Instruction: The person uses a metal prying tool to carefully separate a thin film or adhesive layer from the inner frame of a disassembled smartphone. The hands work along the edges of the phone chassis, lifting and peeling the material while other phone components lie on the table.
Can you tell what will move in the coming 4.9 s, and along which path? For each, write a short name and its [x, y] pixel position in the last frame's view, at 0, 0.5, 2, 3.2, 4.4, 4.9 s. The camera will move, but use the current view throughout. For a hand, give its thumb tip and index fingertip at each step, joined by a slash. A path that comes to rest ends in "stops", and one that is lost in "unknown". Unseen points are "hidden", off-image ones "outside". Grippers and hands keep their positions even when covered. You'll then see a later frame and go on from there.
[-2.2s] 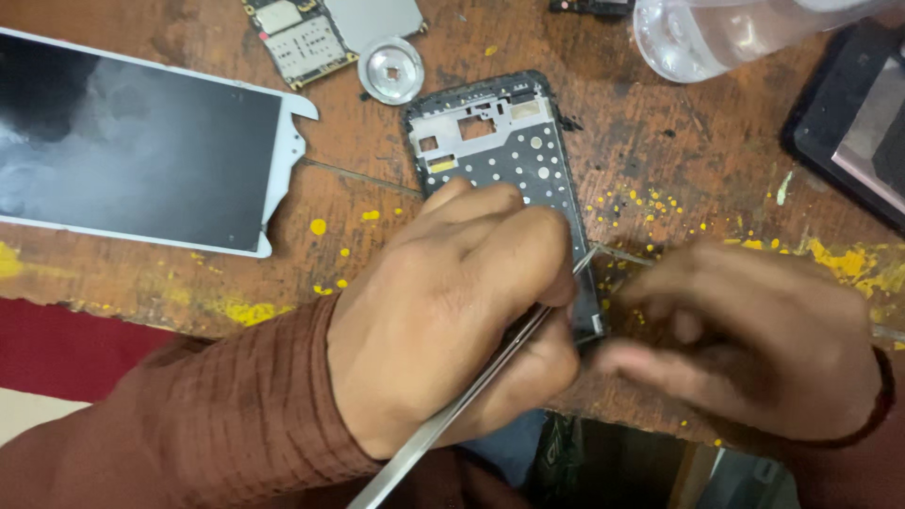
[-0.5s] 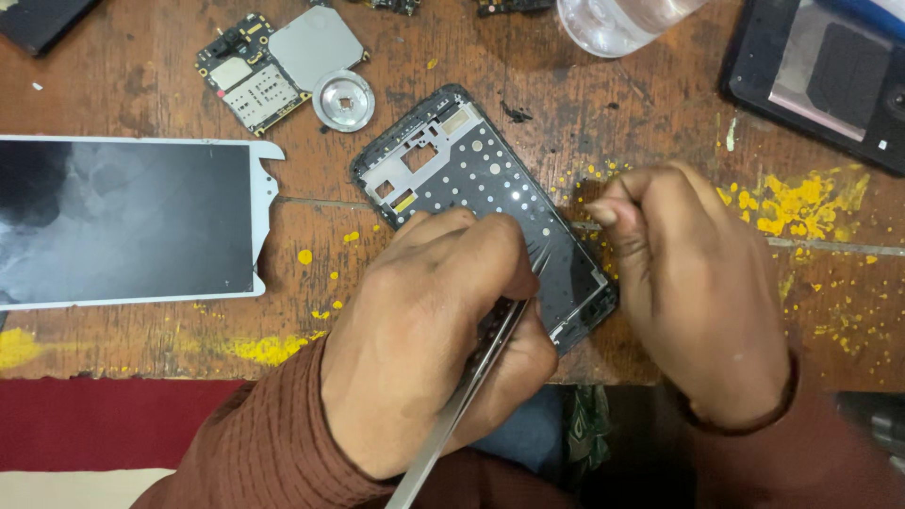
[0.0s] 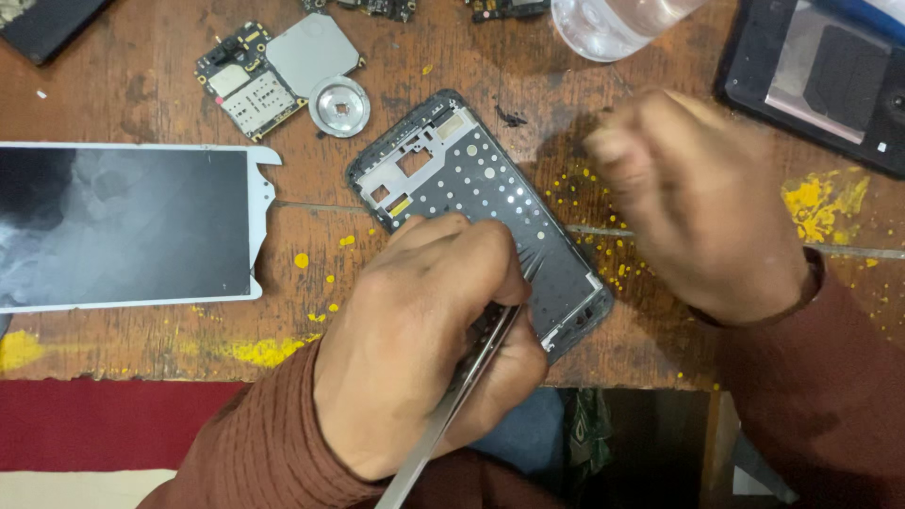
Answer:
metal tweezers: [460, 389] [484, 379] [471, 371] [480, 379] [489, 373] [493, 375]
left hand: [504, 330]/[493, 306] [533, 314]/[514, 297] [522, 309]/[505, 294] [531, 310]/[513, 287] [539, 302]/[510, 287] [541, 311]/[517, 292]
right hand: [605, 141]/[631, 170] [591, 271]/[582, 218] [567, 272]/[576, 227] [566, 283]/[579, 252] [561, 286]/[565, 219] [560, 286]/[570, 209]

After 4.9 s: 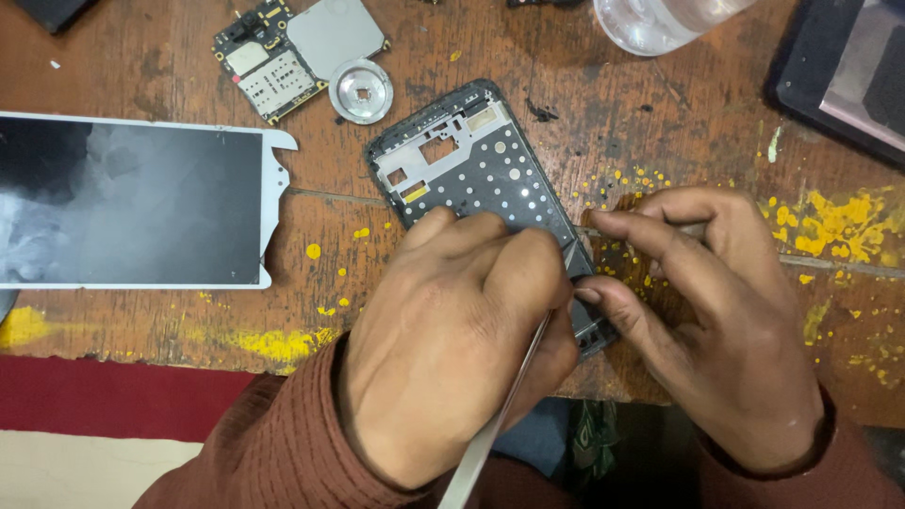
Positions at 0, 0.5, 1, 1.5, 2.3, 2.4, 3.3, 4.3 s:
metal tweezers: [509, 392] [508, 393] [508, 392] [509, 398] [512, 389] [514, 389] [513, 384] [505, 372]
right hand: [583, 296]/[600, 215] [584, 295]/[599, 246] [583, 297]/[596, 245] [598, 346]/[593, 247] [602, 339]/[605, 259] stops

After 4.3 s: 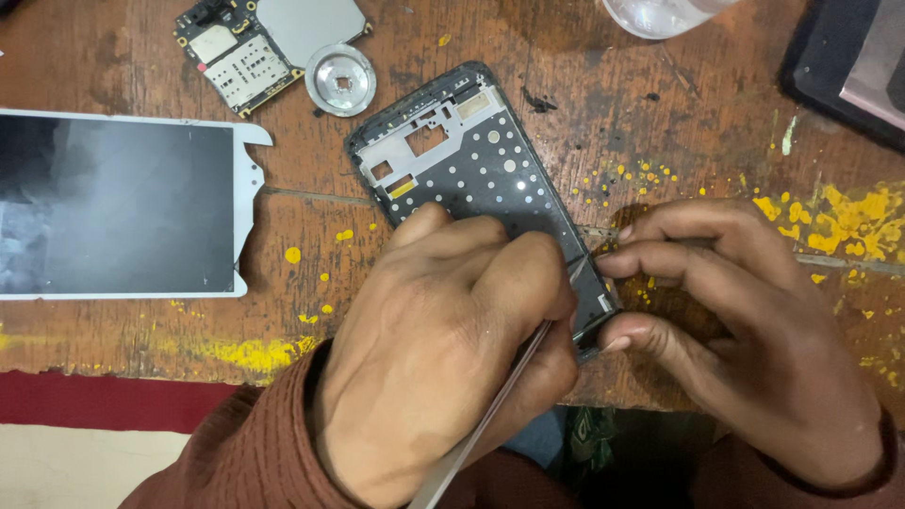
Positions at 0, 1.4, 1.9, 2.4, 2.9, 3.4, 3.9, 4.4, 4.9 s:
left hand: [569, 341]/[543, 318] [561, 358]/[548, 336] [562, 346]/[543, 324] [560, 356]/[542, 326] [567, 352]/[542, 326] [569, 353]/[553, 328] [565, 347]/[546, 319] stops

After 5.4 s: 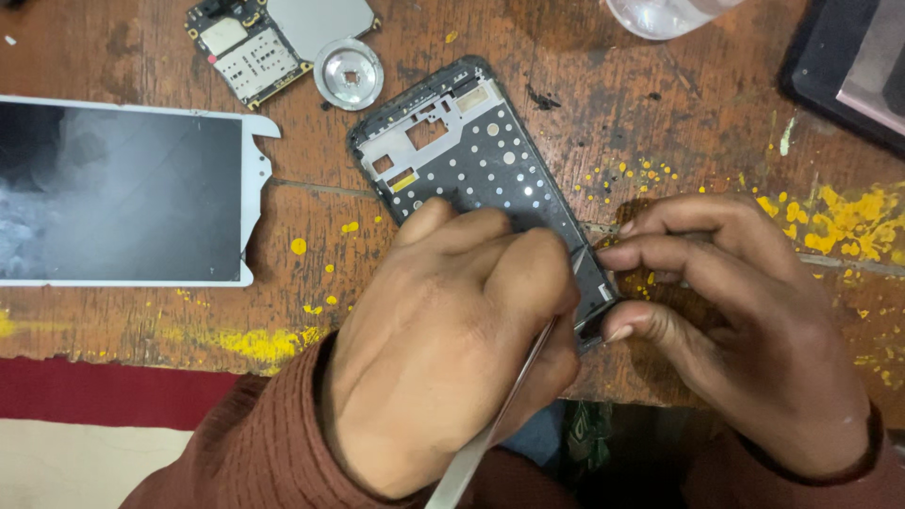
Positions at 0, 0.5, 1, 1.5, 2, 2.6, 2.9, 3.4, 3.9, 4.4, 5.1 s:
metal tweezers: [509, 392] [515, 400] [516, 401] [516, 390] [516, 398] [513, 386] [518, 392] [513, 395] [517, 392] [510, 408] [447, 439]
black dotted smartphone chassis: [482, 204] [486, 203] [486, 204] [485, 203] [484, 203] [482, 202] [483, 201] [480, 201] [482, 202] [478, 207] [456, 233]
left hand: [563, 341]/[550, 311] [569, 346]/[552, 320] [565, 355]/[552, 328] [567, 343]/[549, 316] [564, 350]/[551, 323] [564, 333]/[544, 312] [567, 334]/[547, 308] [563, 345]/[547, 318] [568, 340]/[546, 313] [553, 356]/[539, 325] [526, 376]/[503, 333]
right hand: [600, 334]/[612, 256] [603, 331]/[611, 256] [602, 331]/[611, 255] [604, 331]/[610, 256] [604, 331]/[610, 256] [603, 330]/[609, 256] [604, 331]/[611, 256] [602, 328]/[611, 255] [604, 327]/[611, 255] [598, 328]/[607, 256] [581, 311]/[594, 253]

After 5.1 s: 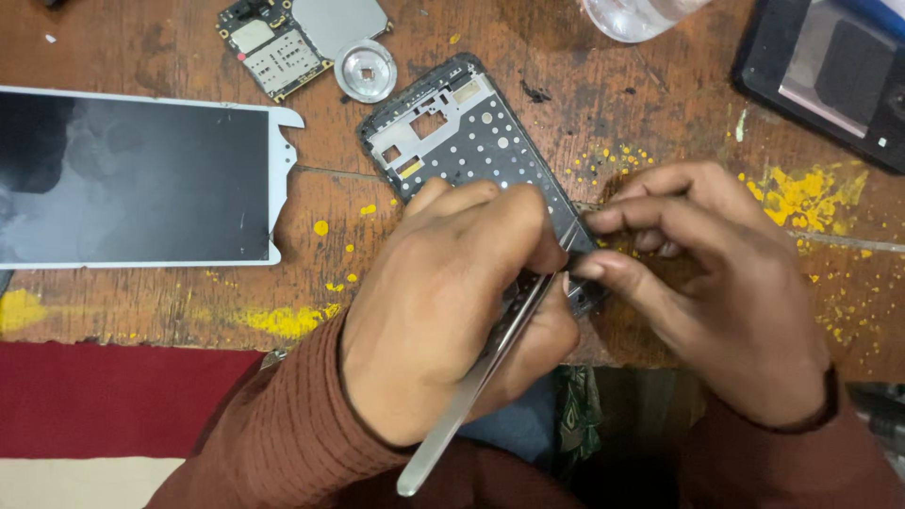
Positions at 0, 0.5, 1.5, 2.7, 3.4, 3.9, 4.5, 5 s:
metal tweezers: [488, 361] [482, 354] [470, 348] [471, 353] [485, 350] [489, 345] stops
black dotted smartphone chassis: [481, 194] [485, 185] [472, 183] [460, 187] [478, 180] stops
left hand: [550, 307]/[534, 263] [550, 297]/[531, 254] [537, 287]/[510, 247] [535, 293]/[498, 263] [539, 287]/[523, 251] [543, 288]/[527, 247] [537, 285]/[519, 250] [536, 285]/[521, 244]
right hand: [583, 271]/[592, 218] [580, 218]/[605, 212] [622, 214]/[646, 205] [578, 225]/[607, 209] [661, 205]/[688, 199] [585, 223]/[594, 200] [572, 228]/[586, 202] [578, 232]/[584, 201]

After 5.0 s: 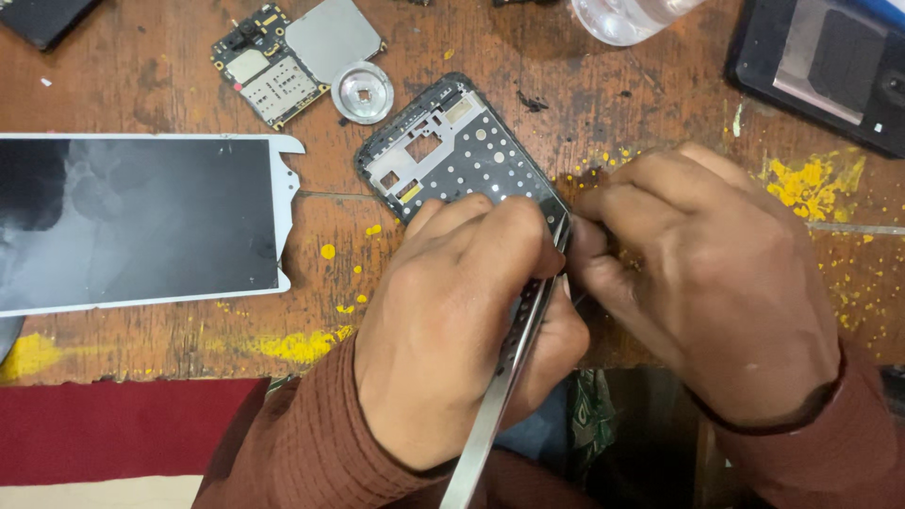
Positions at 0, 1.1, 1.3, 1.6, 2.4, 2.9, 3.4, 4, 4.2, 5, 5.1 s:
metal tweezers: [506, 368] [531, 368] [534, 371] [570, 384] [569, 378] [565, 387] [573, 375] [567, 412] [570, 376] [566, 430] [566, 430]
left hand: [550, 305]/[535, 269] [560, 305]/[552, 286] [568, 310]/[558, 301] [610, 335]/[592, 326] [601, 331]/[574, 315] [594, 337]/[568, 322] [604, 326]/[581, 305] [602, 326]/[575, 304] [597, 340]/[575, 314] [608, 324]/[584, 311] [608, 324]/[581, 310]
right hand: [586, 245]/[590, 214] [655, 200]/[672, 150] [651, 286]/[562, 188] [648, 299]/[532, 210] [644, 300]/[537, 215] [637, 304]/[535, 212] stops

